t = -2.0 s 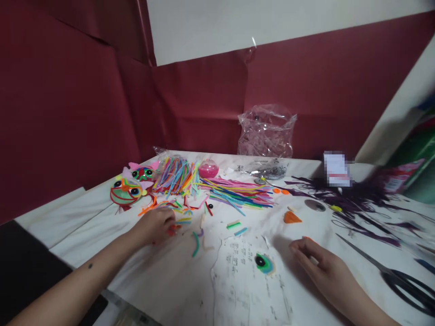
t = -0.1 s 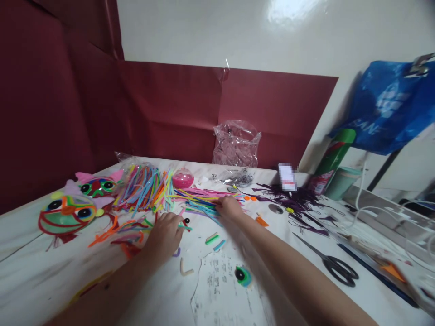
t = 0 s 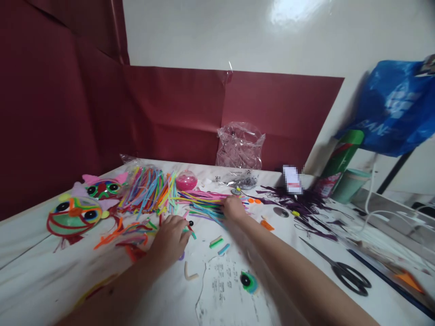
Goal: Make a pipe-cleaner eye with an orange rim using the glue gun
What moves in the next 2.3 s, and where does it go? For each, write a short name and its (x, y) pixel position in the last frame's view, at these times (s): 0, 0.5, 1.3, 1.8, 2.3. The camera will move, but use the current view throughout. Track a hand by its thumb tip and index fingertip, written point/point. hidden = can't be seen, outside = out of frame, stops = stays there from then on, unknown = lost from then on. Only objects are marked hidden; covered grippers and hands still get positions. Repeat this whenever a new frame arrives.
dark blue pipe cleaner: (216, 209) (216, 207) (232, 248) (254, 263) (249, 268)
left hand: (187, 231)/(190, 228) (205, 239)/(202, 239) (216, 266)/(205, 278) (240, 264)/(238, 282) (231, 265)/(238, 275)
right hand: (217, 205)/(219, 201) (204, 220)/(209, 230) (239, 247)/(232, 233) (258, 267)/(252, 272) (260, 268)/(259, 276)

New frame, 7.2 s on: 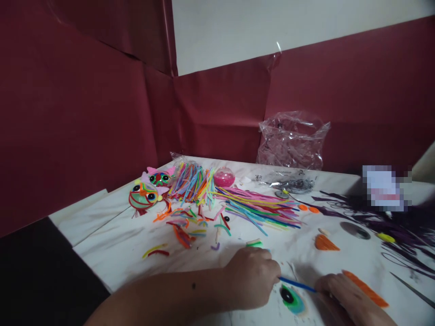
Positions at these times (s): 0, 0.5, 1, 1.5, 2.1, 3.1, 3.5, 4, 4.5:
dark blue pipe cleaner: (300, 286) (307, 273) (274, 221) (278, 222) stops
short orange pipe cleaner piece: hidden hidden hidden hidden hidden hidden hidden (163, 217) (171, 198)
left hand: (273, 283)/(271, 284) (291, 289)/(283, 290) (258, 271)/(252, 277) (171, 228)/(176, 233) (185, 219)/(187, 223) (187, 213)/(185, 215) (174, 217)/(172, 222) (157, 216)/(157, 221) (178, 201)/(177, 202)

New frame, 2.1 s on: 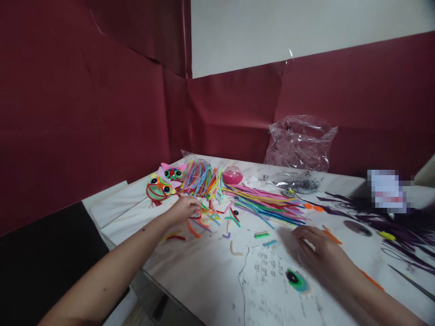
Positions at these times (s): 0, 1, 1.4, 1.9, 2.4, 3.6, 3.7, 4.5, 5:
short orange pipe cleaner piece: hidden hidden hidden (177, 207) (185, 190) (293, 260) (296, 261) (300, 266) (302, 267)
left hand: (198, 210)/(200, 213) (200, 205)/(197, 206) (188, 207)/(187, 212) (172, 205)/(172, 210) (191, 193)/(189, 194) (276, 259)/(288, 258) (280, 261)/(294, 264) (290, 286)/(296, 264) (284, 277)/(296, 266)
right hand: (298, 239)/(291, 237) (300, 243)/(294, 242) (300, 245)/(295, 243) (299, 245)/(295, 244) (301, 245)/(296, 243) (314, 269)/(305, 271) (314, 268)/(305, 271) (319, 278)/(306, 277) (325, 285)/(307, 281)

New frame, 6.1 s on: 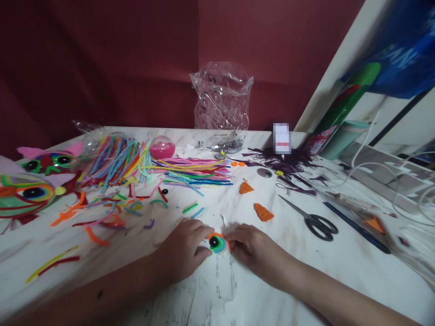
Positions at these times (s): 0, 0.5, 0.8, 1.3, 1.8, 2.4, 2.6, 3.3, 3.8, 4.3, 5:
short orange pipe cleaner piece: (220, 235) (220, 235) (219, 235) (221, 235) (221, 235) (219, 233) (217, 231) (217, 253) stops
left hand: (205, 247)/(215, 237) (205, 247)/(215, 237) (203, 247)/(214, 236) (206, 247)/(215, 240) (206, 246)/(215, 239) (204, 247)/(213, 232) (207, 239)/(213, 233) (208, 243)/(207, 255) (207, 246)/(210, 259) (207, 253)/(205, 269) (209, 249)/(203, 263)
right hand: (234, 244)/(223, 253) (234, 243)/(222, 245) (232, 240)/(220, 244) (236, 239)/(224, 242) (238, 242)/(224, 248) (233, 238)/(228, 243) (231, 235)/(230, 244) (232, 250)/(227, 261) (235, 248)/(227, 257) (237, 245)/(229, 250) (228, 246)/(224, 257)

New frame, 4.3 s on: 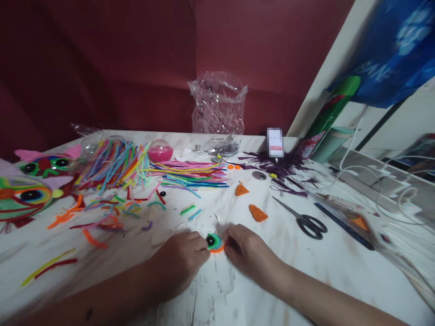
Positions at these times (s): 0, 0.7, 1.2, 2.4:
short orange pipe cleaner piece: (217, 251) (215, 253) (210, 236) (212, 246)
left hand: (205, 252)/(203, 267) (207, 248)/(202, 261) (194, 237)/(196, 249) (209, 242)/(202, 250)
right hand: (234, 245)/(226, 249) (226, 245)/(222, 256) (227, 239)/(224, 247) (223, 250)/(216, 253)

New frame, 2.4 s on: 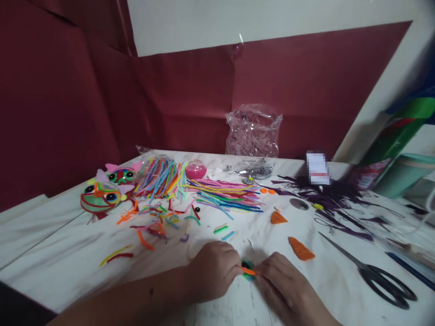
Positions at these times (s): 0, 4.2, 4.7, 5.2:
short orange pipe cleaner piece: (249, 271) (169, 247) stops
left hand: (245, 265)/(238, 273) (151, 212)/(150, 215) (151, 219)/(154, 214) (162, 232)/(165, 229)

